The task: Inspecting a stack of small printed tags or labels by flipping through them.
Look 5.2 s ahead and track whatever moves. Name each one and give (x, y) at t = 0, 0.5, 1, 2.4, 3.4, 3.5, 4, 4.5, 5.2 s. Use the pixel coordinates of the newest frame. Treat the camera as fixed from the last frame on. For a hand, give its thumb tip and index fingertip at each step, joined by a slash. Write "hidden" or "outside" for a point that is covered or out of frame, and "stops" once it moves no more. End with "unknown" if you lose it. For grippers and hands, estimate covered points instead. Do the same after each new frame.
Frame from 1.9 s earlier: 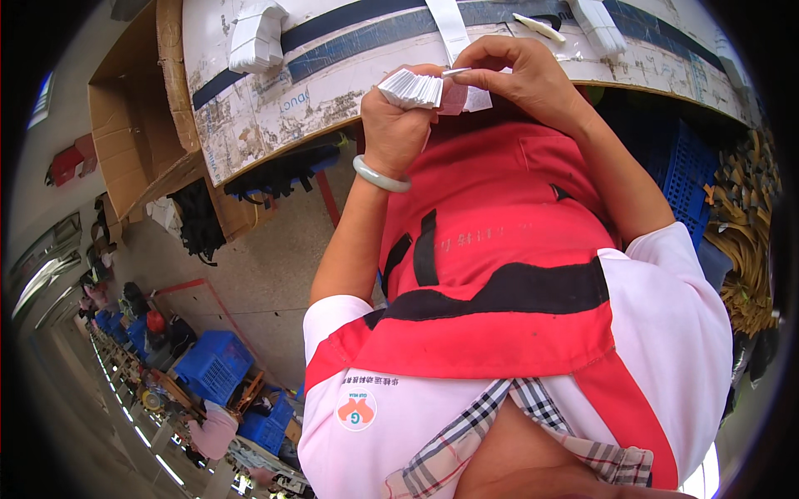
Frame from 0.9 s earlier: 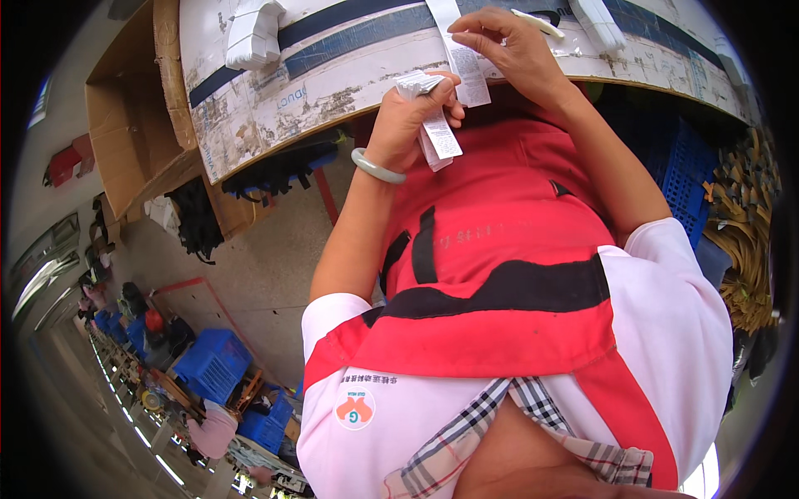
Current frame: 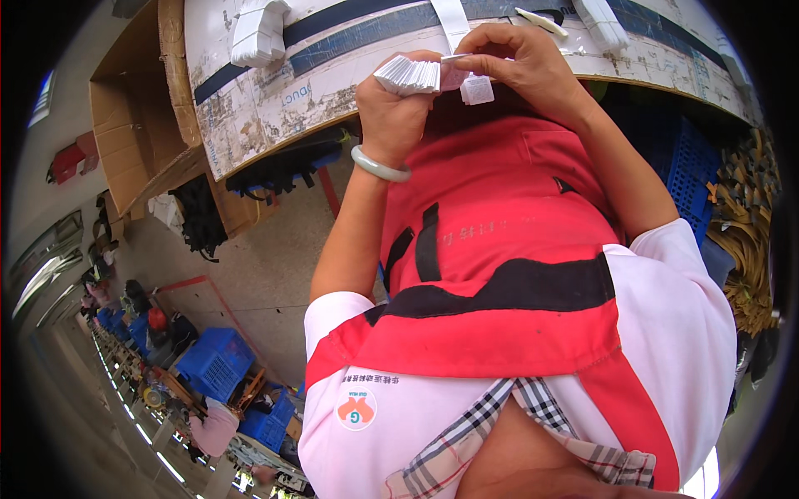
stack of folded white labels: (408, 76) (406, 81) (410, 82) (407, 73) (402, 79) (410, 83) (421, 82) (417, 60) (413, 75)
white printed label: (453, 70) (451, 77) (461, 95) hidden (464, 118) (450, 119) hidden hidden hidden
white printed label: hidden hidden hidden hidden hidden hidden (467, 55) (469, 73) (460, 89)
left hand: (436, 82)/(440, 65) (441, 78)/(439, 65) (445, 80)/(444, 71) (433, 83)/(436, 61) (438, 75)/(442, 70) (431, 73)/(448, 75) (448, 79)/(453, 68) (448, 60)/(435, 37) (445, 81)/(442, 60)
right hand: (465, 63)/(461, 59) (462, 65)/(457, 61) (463, 74)/(462, 73) (462, 59)/(456, 51) (466, 89)/(463, 90) (455, 86)/(453, 87) (465, 30)/(468, 24) (465, 41)/(469, 37) (466, 60)/(463, 51)

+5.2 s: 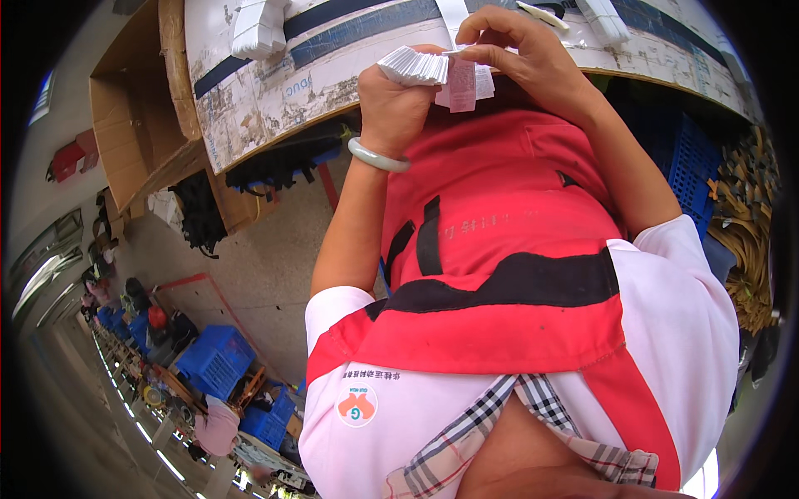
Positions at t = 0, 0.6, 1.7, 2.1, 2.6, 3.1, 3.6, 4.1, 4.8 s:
stack of folded white labels: (413, 66) (411, 72) (424, 82) (419, 71) (409, 62) (414, 60) (411, 66) (406, 69) (421, 80)
white printed label: hidden hidden (467, 52) (466, 52) (466, 53) (454, 71) (456, 74) (452, 76) (442, 122)
left hand: (445, 72)/(443, 51) (437, 81)/(442, 61) (456, 81)/(459, 75) (454, 77)/(453, 67) (433, 73)/(443, 54) (437, 60)/(432, 37) (442, 73)/(441, 50) (439, 76)/(441, 58) (440, 70)/(459, 77)
right hand: (467, 51)/(463, 42) (467, 62)/(462, 58) (465, 42)/(463, 38) (469, 27)/(474, 22) (466, 29)/(471, 22) (462, 39)/(467, 32) (464, 55)/(461, 47) (464, 60)/(457, 57) (454, 70)/(451, 67)

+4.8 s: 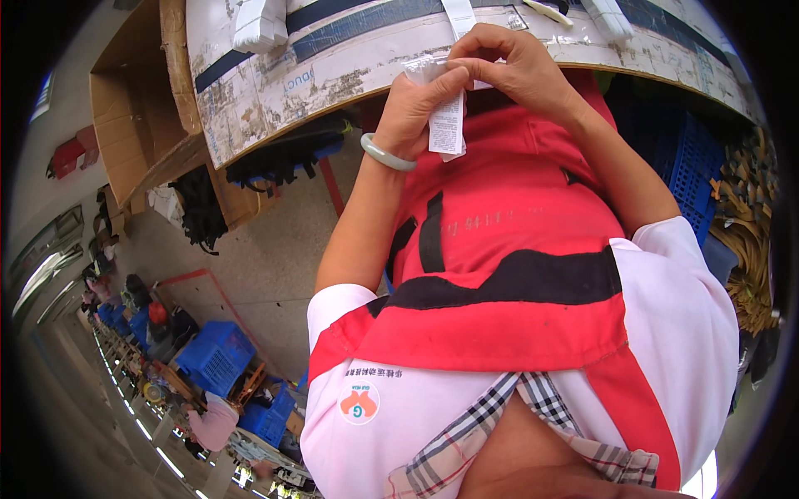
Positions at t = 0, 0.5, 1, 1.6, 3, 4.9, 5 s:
stack of folded white labels: (426, 72) (419, 64) (413, 56) (416, 54) (421, 67) (409, 60) (408, 61)
white printed label: hidden (471, 43) (469, 45) (447, 60) (458, 102) hidden hidden
left hand: (445, 63)/(464, 71) (456, 67)/(450, 64) (448, 53)/(438, 39) (439, 52)/(435, 31) (440, 57)/(457, 63) (446, 60)/(445, 49) (445, 61)/(445, 52)
right hand: (459, 63)/(456, 61) (469, 15)/(472, 9) (468, 20)/(471, 13) (466, 31)/(472, 24) (455, 66)/(457, 69) (465, 52)/(460, 48) (464, 53)/(463, 53)

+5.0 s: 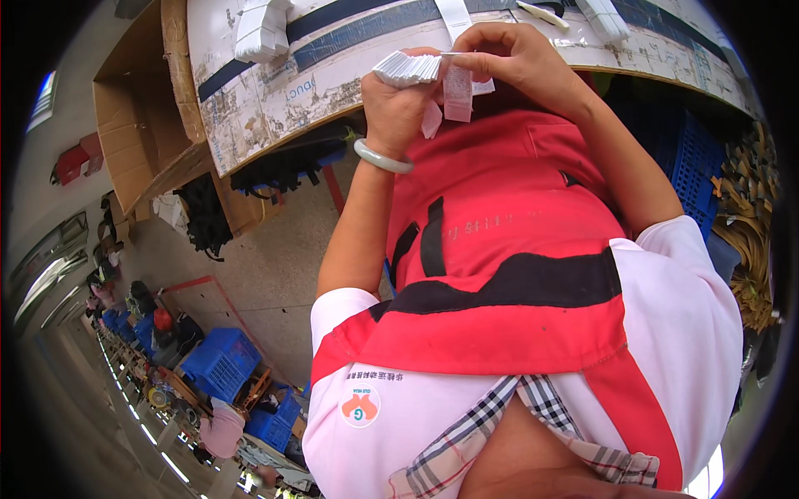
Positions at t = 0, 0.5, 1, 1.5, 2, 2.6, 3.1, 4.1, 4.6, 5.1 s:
stack of folded white labels: (407, 69) (426, 74) (429, 114) (438, 124) (434, 124) (446, 130) (441, 128) (441, 128) (460, 130) (441, 115)
white printed label: (457, 87) (457, 113) hidden hidden hidden hidden hidden hidden hidden hidden
left hand: (443, 68)/(443, 59) (435, 64)/(459, 70) (455, 105)/(457, 96) (466, 127)/(467, 116) (461, 121)/(465, 111) (423, 105)/(467, 122) (470, 132)/(471, 128) (472, 132)/(470, 130) (489, 148)/(490, 143) (473, 124)/(472, 119)
right hand: (461, 60)/(461, 60) (455, 66)/(450, 65) (455, 136)/(433, 86) (453, 140)/(434, 107) (455, 147)/(436, 107) (464, 117)/(467, 110) (465, 119)/(466, 112) (470, 123)/(470, 115) (479, 141)/(450, 102) (523, 29)/(523, 16)

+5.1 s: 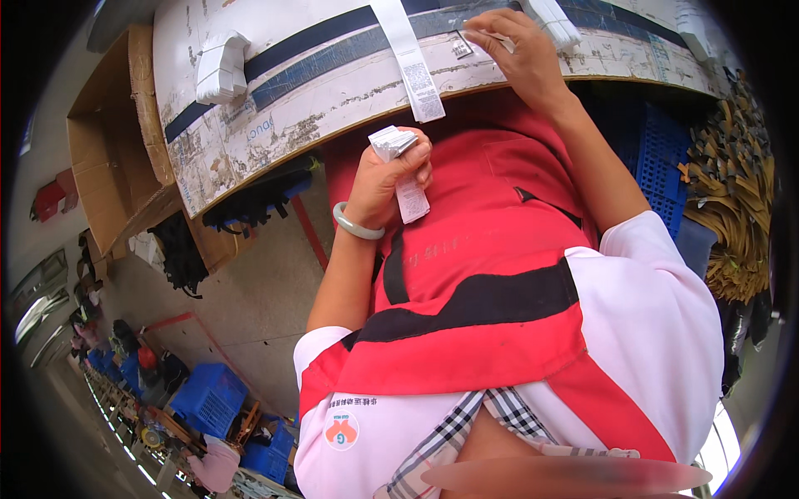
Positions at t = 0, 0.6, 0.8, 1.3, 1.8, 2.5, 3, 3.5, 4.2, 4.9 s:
stack of folded white labels: (393, 145) (375, 123) (375, 119) (369, 100) (358, 112) (356, 123) (374, 121) (373, 119) (358, 118) (365, 121)
white printed label: (412, 65) (413, 63) (416, 69) (409, 94) (400, 100) (398, 115) (407, 153) hidden hidden hidden
white printed label: hidden hidden hidden hidden hidden hidden hidden (414, 71) (402, 112) (406, 159)
left hand: (425, 150)/(424, 145) (406, 118)/(406, 119) (412, 114)/(406, 110) (392, 94)/(384, 77) (384, 117)/(386, 97) (392, 117)/(387, 103) (382, 110)/(405, 113) (408, 118)/(405, 111) (390, 124)/(389, 103) (378, 107)/(396, 107)
right hand: (470, 47)/(469, 34) (414, 53)/(410, 42) (411, 56)/(410, 49) (410, 72)/(404, 65) (407, 92)/(403, 87) (405, 104)/(406, 100) (397, 120)/(400, 121) (414, 54)/(414, 47) (414, 100)/(409, 94) (407, 134)/(410, 133)

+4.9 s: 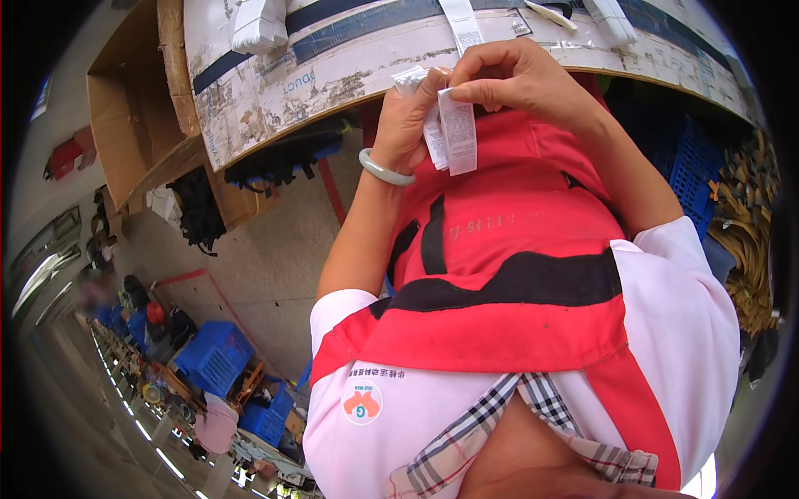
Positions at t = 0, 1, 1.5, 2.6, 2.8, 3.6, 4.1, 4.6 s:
stack of folded white labels: (417, 85) (411, 67) (408, 81) (415, 91) (414, 92) (425, 92) (421, 81) (414, 67)
white printed label: hidden (453, 66) (459, 86) (461, 88) (460, 89) (443, 135) hidden hidden
left hand: (434, 72)/(451, 76) (437, 72)/(438, 55) (441, 83)/(442, 67) (440, 97)/(447, 79) (444, 94)/(448, 79) (454, 94)/(456, 86) (456, 91)/(452, 81) (446, 65)/(434, 42)
right hand: (463, 103)/(464, 103) (466, 56)/(461, 48) (464, 72)/(458, 65) (468, 84)/(465, 79) (467, 85)/(464, 79) (459, 63)/(453, 59) (468, 17)/(472, 13) (463, 28)/(465, 24)

